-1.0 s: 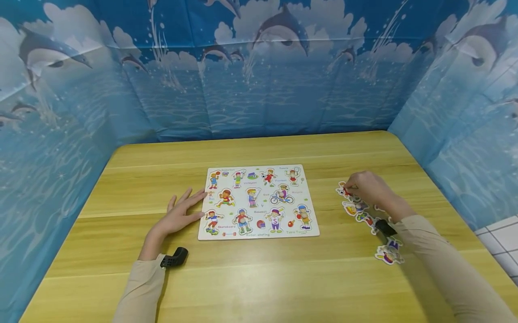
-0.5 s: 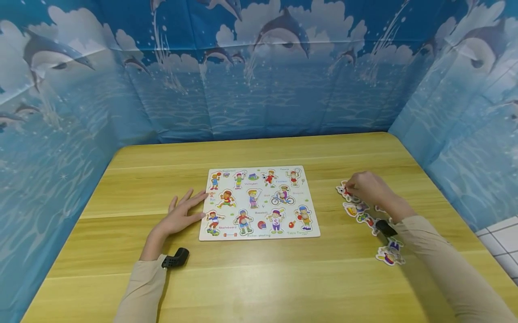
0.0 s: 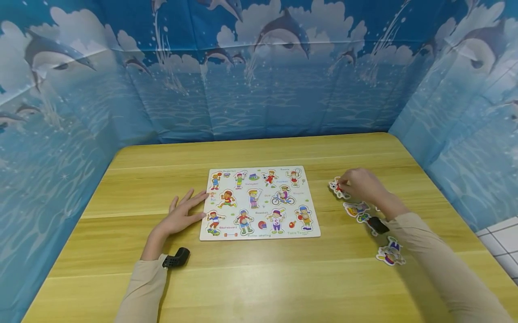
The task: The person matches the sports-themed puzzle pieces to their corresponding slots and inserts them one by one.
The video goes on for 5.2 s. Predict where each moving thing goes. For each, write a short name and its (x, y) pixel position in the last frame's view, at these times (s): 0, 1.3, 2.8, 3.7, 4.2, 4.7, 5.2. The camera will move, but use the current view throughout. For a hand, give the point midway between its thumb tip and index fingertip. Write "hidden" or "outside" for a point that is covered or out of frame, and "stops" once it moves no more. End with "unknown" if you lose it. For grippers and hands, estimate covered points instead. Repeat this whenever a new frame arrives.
soccer player puzzle piece: (338, 188) (309, 181) (272, 180) stops
right hand: (347, 186) (321, 179) (291, 174) (281, 174) (280, 175) (282, 173) (300, 174)

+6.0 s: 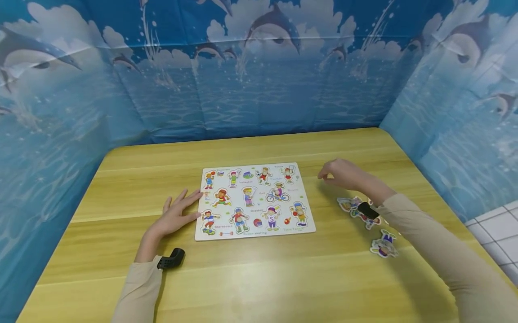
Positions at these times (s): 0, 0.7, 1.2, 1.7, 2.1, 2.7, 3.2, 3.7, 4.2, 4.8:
blond golfer puzzle piece: (349, 204) (349, 204) (348, 204) (348, 201) (347, 198) (337, 194) (314, 189) (290, 189) (268, 190) (252, 192)
right hand: (330, 181) (355, 199) (358, 204) (358, 203) (356, 200) (347, 196) (324, 192) (301, 191) (279, 191) (261, 191)

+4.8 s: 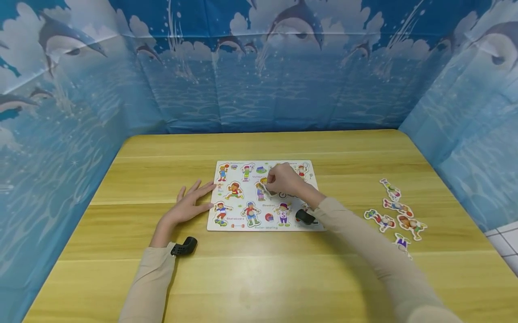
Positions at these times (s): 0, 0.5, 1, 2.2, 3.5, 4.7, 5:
right hand: (275, 187) (271, 190) (269, 191) (285, 186) (369, 206) (394, 220) (389, 218)

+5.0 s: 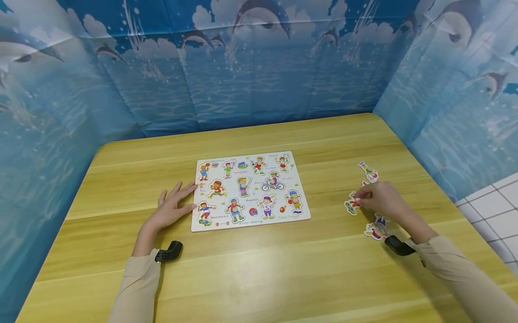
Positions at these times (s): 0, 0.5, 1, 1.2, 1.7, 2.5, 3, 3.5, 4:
skateboarder puzzle piece: (355, 203) (351, 203) (348, 200) (343, 197) (327, 192) (308, 189) (296, 189) (276, 192) (259, 198)
right hand: (364, 200) (360, 200) (355, 195) (351, 192) (334, 188) (315, 185) (303, 184) (282, 187) (264, 194)

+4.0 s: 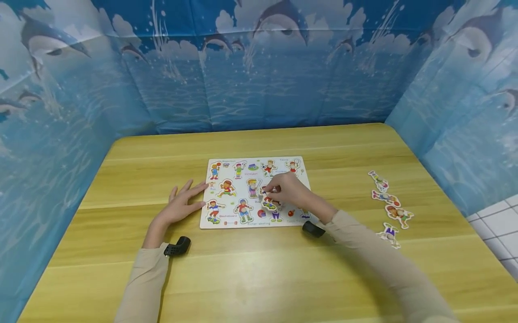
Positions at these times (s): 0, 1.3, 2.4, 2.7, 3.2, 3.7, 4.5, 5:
skateboarder puzzle piece: (268, 197) (230, 210) (216, 210) stops
right hand: (273, 194) (236, 203) (222, 206) (222, 207) (224, 204) (241, 200) (287, 200) (335, 206)

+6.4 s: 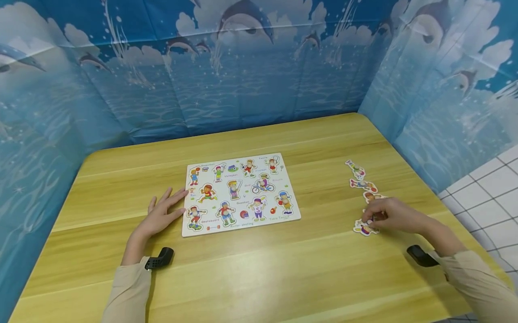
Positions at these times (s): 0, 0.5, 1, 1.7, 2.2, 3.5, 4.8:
purple baseball player puzzle piece: (365, 224) (355, 214) (351, 212) (334, 206) (309, 206) (273, 204) (257, 209)
right hand: (373, 225) (364, 218) (358, 216) (340, 209) (316, 207) (281, 205) (264, 209)

